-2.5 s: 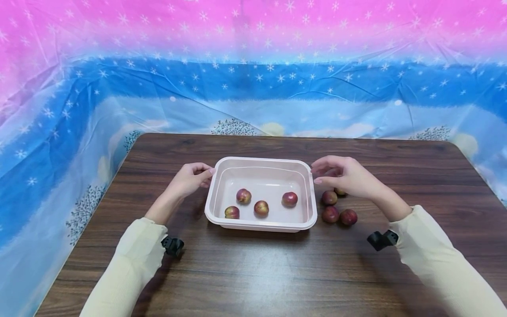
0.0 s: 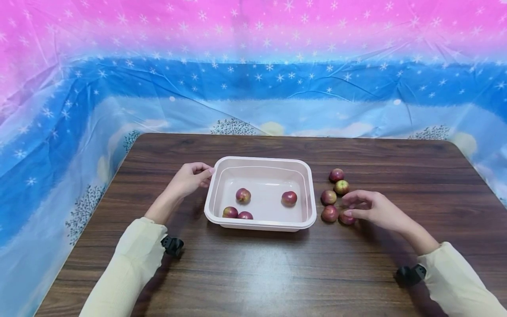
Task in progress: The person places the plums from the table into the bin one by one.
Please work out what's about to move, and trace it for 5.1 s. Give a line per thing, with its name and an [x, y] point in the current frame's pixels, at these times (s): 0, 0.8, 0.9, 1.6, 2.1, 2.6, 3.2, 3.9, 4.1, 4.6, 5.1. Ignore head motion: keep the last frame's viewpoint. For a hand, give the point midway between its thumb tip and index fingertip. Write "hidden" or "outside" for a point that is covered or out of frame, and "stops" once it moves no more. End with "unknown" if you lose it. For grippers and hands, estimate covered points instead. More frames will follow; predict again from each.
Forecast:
red plum: [347, 217] [346, 216] [346, 216] [347, 216] [349, 204] [340, 192] [327, 185] [311, 180] [306, 179] [298, 182] [285, 216]
right hand: [335, 204] [334, 208] [334, 208] [335, 208] [336, 198] [327, 187] [316, 179] [301, 174] [297, 173] [290, 176] [292, 177]

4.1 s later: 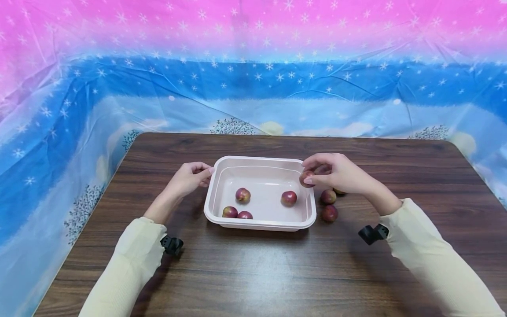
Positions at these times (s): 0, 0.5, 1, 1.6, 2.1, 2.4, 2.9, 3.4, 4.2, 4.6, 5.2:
red plum: [307, 179] [299, 182] [294, 218] stops
right hand: [297, 173] [290, 176] [292, 177] [306, 177] [326, 177] [335, 180] [339, 182] [338, 184] [332, 181] [331, 183] [330, 185]

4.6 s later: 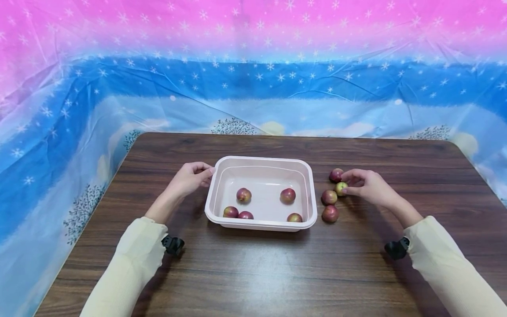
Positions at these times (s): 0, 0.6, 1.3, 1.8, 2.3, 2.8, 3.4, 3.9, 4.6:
yellow-green and red plum: [341, 188] [342, 191] [346, 188] [340, 176] [328, 168] [314, 166] [297, 170] [285, 175] [278, 181]
right hand: [332, 183] [331, 186] [334, 183] [329, 171] [317, 164] [304, 163] [290, 167] [278, 172] [271, 177]

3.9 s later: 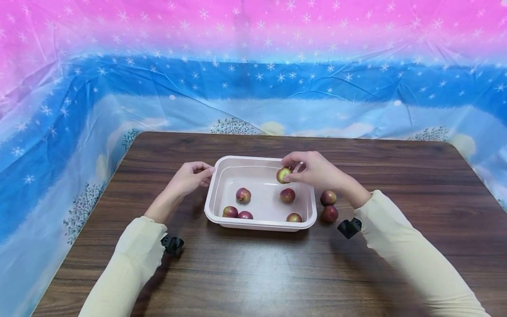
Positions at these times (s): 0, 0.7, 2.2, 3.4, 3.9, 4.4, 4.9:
yellow-green and red plum: [284, 175] [277, 181] [253, 206] stops
right hand: [277, 172] [270, 177] [293, 170] [335, 162] [342, 166] [339, 170] [333, 174]

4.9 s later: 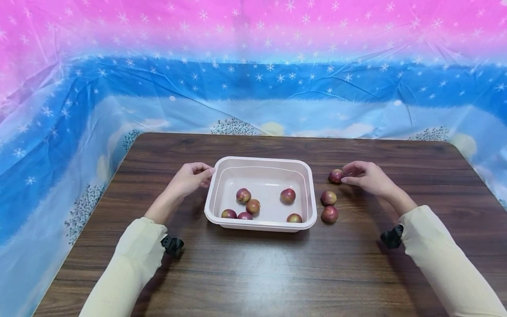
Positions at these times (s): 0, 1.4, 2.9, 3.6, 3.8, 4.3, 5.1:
purple and yellow plum: [336, 176] [335, 179] [334, 165] [319, 160] [313, 159] [294, 163] [273, 173]
right hand: [333, 174] [328, 176] [326, 164] [311, 160] [305, 158] [288, 163] [269, 171]

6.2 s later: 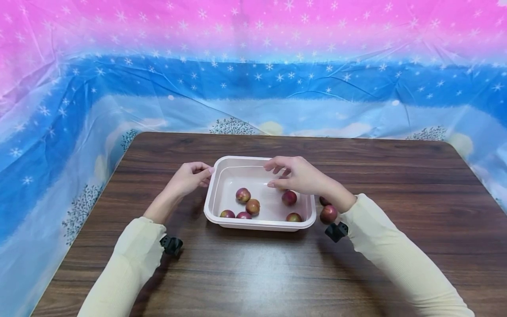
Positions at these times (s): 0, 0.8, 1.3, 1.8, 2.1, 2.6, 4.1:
right hand: [261, 177] [274, 171] [295, 167] [313, 165] [316, 167] [318, 179] unknown

